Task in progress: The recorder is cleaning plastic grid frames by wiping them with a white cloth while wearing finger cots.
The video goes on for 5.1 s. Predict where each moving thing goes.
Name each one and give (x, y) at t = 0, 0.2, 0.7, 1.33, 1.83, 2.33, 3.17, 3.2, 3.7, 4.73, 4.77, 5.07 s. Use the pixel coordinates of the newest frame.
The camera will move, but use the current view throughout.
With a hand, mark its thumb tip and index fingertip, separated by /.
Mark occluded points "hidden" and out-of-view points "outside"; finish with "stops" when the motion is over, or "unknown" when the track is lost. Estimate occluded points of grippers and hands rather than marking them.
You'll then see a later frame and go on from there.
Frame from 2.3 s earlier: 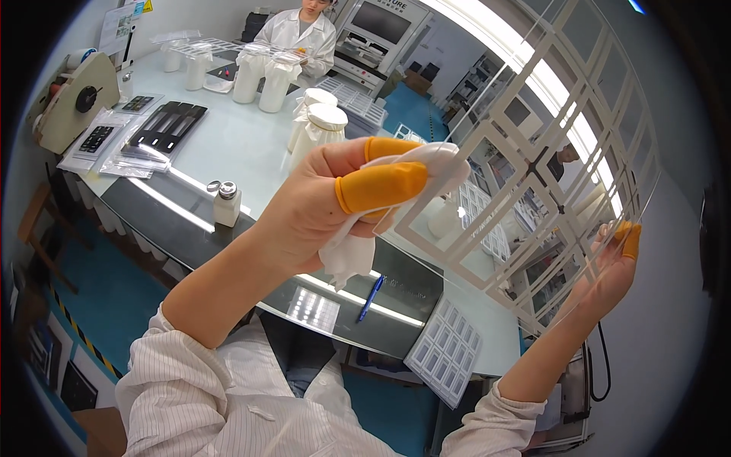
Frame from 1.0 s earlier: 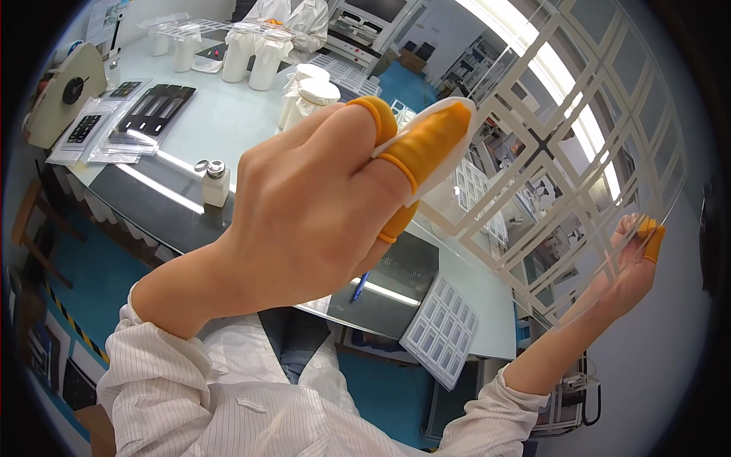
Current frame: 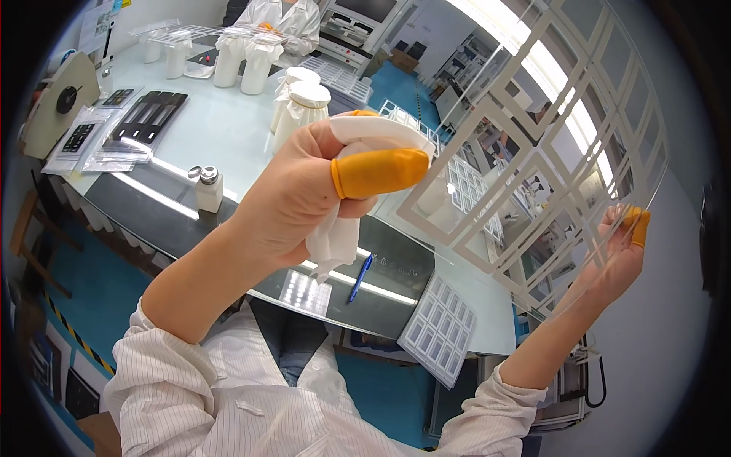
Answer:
clear plastic sheet with white grid frames: (565, 158) (562, 160) (551, 179) (522, 188) (501, 213) (474, 226) (438, 209) (437, 210) (452, 238) (406, 182) (394, 164) (412, 121)
white cloth: (348, 200) (350, 204) (332, 205) (322, 252) (303, 283) (303, 278) (537, 256) (534, 256) (520, 185) (338, 285) (340, 282) (378, 181)
left hand: (387, 176)/(406, 146) (389, 173)/(406, 146) (355, 158)/(373, 145) (352, 239)/(351, 216) (335, 273)/(332, 260) (335, 263)/(325, 253) (479, 270)/(528, 232) (477, 271)/(526, 233) (466, 194)/(514, 151) (360, 254)/(347, 255) (362, 247)/(346, 247) (395, 157)/(391, 170)
right hand: (645, 220)/(635, 206) (646, 224)/(636, 213) (647, 231)/(637, 223) (611, 264)/(608, 252) (594, 296)/(596, 280) (588, 298)/(587, 282) (543, 277)/(550, 274) (540, 278)/(546, 275) (530, 280)/(535, 277) (482, 209)/(483, 208) (472, 209)/(473, 204) (366, 288)/(372, 280)

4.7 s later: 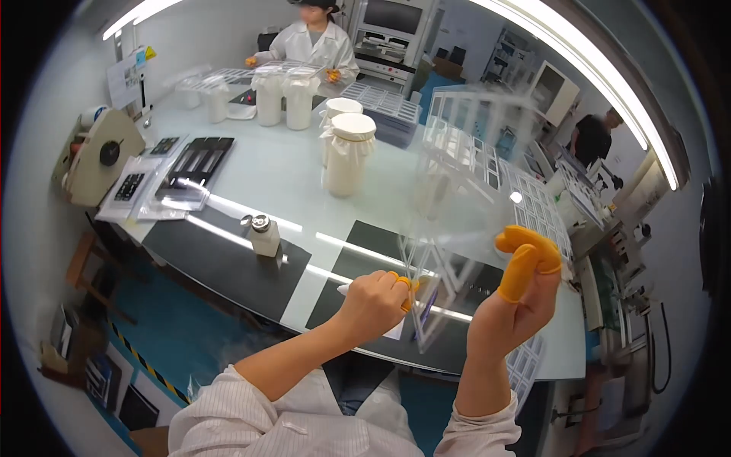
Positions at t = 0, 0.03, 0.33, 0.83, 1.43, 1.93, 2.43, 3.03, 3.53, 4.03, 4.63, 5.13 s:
clear plastic sheet with white grid frames: (457, 211) (443, 193) (461, 141) (469, 160) (460, 158) stops
clear plastic sheet with white grid frames: (524, 366) (524, 366) (524, 366) (524, 366) (524, 366) (524, 366) (524, 366) (524, 366) (524, 366) (524, 366) (511, 337) (446, 338)
white cloth: (391, 326) (392, 322) (433, 212) (439, 188) (419, 227) (259, 201) (264, 213) (259, 221) stops
blue pen: (427, 308) (427, 308) (427, 308) (427, 308) (427, 308) (427, 308) (427, 308) (433, 303) (303, 255) (298, 271) (283, 260) (283, 260)
left hand: (412, 294)/(398, 296) (413, 287)/(397, 289) (443, 185)/(441, 199) (455, 167)/(450, 179) (437, 209)/(430, 222) (262, 209)/(257, 203) (285, 229)/(284, 218) (416, 325)/(408, 315) (282, 269)/(280, 264) (287, 260)/(285, 257) (374, 331)/(378, 339) (350, 336)/(357, 332)
right hand: (529, 254)/(530, 250) (516, 256)/(519, 247) (419, 327)/(425, 320) (395, 383)/(397, 377) (466, 377)/(485, 365) (470, 383)/(484, 367) (462, 378)/(489, 363) (464, 373)/(484, 364) (467, 375)/(484, 366) (469, 371)/(482, 364) (435, 381)/(444, 383) (447, 361)/(484, 345)

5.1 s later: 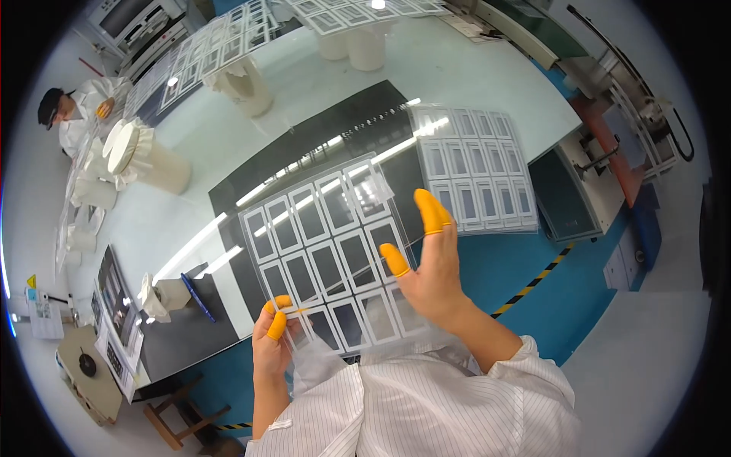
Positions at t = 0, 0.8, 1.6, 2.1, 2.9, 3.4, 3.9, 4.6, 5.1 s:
clear plastic sheet with white grid frames: (333, 260) (277, 346) (282, 320) (275, 323) (275, 213) (297, 235) (306, 235) (236, 154) (313, 187)
clear protective film: hidden hidden hidden (298, 342) (260, 397) hidden hidden hidden hidden
left hand: (281, 311)/(288, 296) (254, 275)/(233, 260) (267, 260)/(257, 258) (311, 360)/(300, 373) (266, 415)/(262, 417) (333, 411)/(329, 409) (232, 346)/(243, 337) (269, 333)/(261, 349) (247, 312)/(200, 307)
right hand: (386, 256)/(413, 205) (329, 328)/(312, 310) (332, 322)/(324, 302) (319, 308)/(317, 298) (364, 139)/(343, 141) (369, 139)/(350, 145) (395, 146)/(377, 154) (187, 260)/(181, 224) (297, 236)/(306, 252)

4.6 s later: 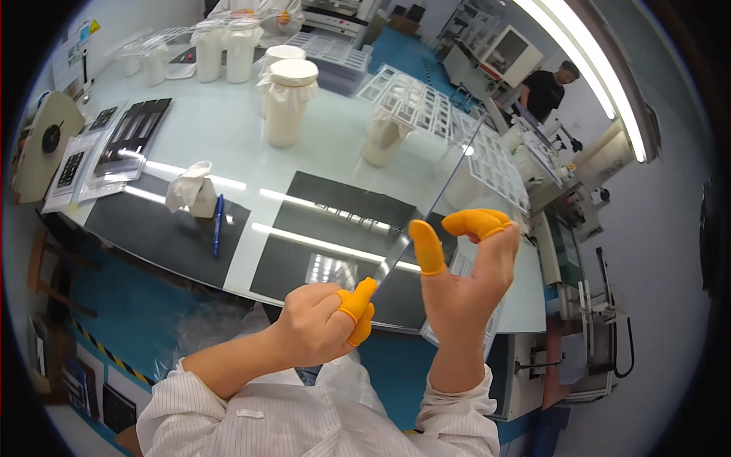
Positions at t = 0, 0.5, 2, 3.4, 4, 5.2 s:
clear plastic sheet with white grid frames: (432, 206) (433, 260) (394, 274) (437, 267) (415, 242) (585, 52)
clear protective film: hidden hidden hidden (363, 242) (402, 292) hidden
left hand: (364, 309)/(351, 314) (417, 286)/(413, 263) (422, 219)/(432, 191) (317, 200)/(308, 191) (419, 345)/(413, 324) (201, 339)/(203, 348)
right hand: (421, 236)/(458, 228) (488, 277)/(499, 284) (450, 304)/(468, 305) (538, 329)/(546, 312) (498, 282)/(502, 275) unknown

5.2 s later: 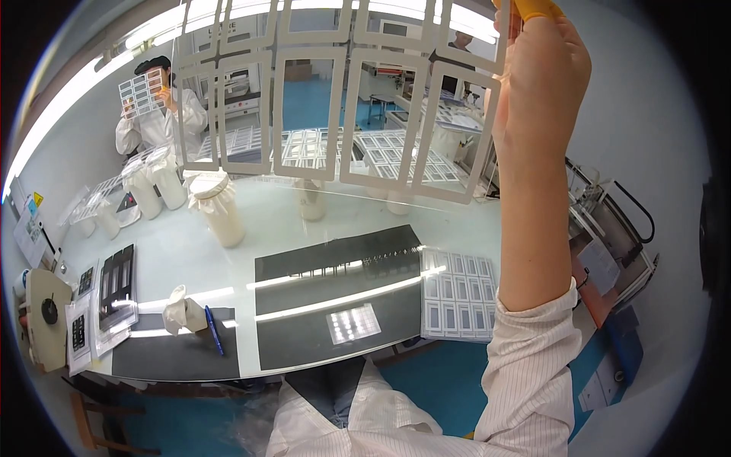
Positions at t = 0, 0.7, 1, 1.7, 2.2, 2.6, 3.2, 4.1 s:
clear plastic sheet with white grid frames: (326, 51) (312, 59) (338, 44) (421, 42) (380, 116) (387, 136) (350, 208) (351, 207)
left hand: (249, 428)/(255, 435) (267, 447)/(265, 448) outside (299, 456)/outside (255, 399)/(256, 394) (241, 332)/(235, 315) (270, 339)/(267, 325) (254, 316)/(250, 307)
right hand: outside outside (558, 2)/outside (586, 48)/(568, 45) (563, 94)/(545, 94) (569, 132)/(557, 123) (533, 205)/(532, 189) (471, 204)/(469, 188)

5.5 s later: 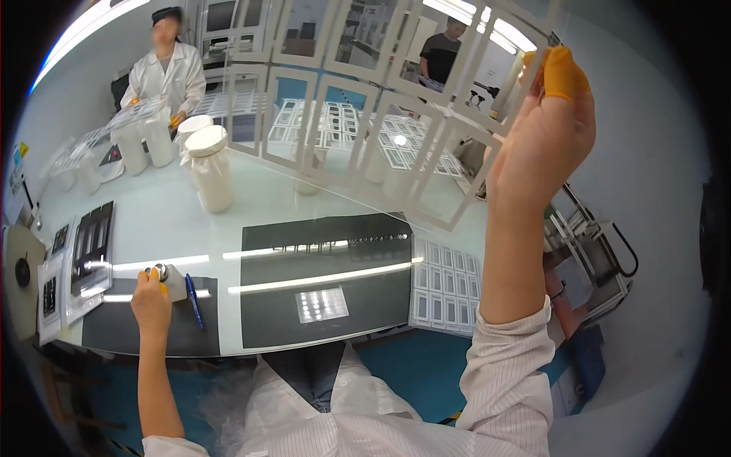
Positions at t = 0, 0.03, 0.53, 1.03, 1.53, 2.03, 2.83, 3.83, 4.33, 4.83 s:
clear plastic sheet with white grid frames: (365, 78) (374, 69) (362, 11) (291, 16) (312, 28) (302, 26) (283, 62) (319, 109) (284, 135) (296, 155)
white cloth: (148, 272) (151, 269) (174, 249) (454, 115) (536, 168) (438, 303) (377, 281) (397, 321) (413, 239) (407, 287)
left hand: (159, 284)/(158, 274) (160, 283)/(158, 273) (171, 274)/(170, 258) (367, 226)/(405, 155) (382, 224)/(449, 153) (401, 317)/(422, 294) (342, 264)/(377, 240) (373, 328)/(394, 311) (364, 225)/(400, 210) (371, 246)/(395, 241)
right hand: (549, 79)/(551, 58) (561, 74)/(559, 55) (610, 11)/(590, 0) unknown

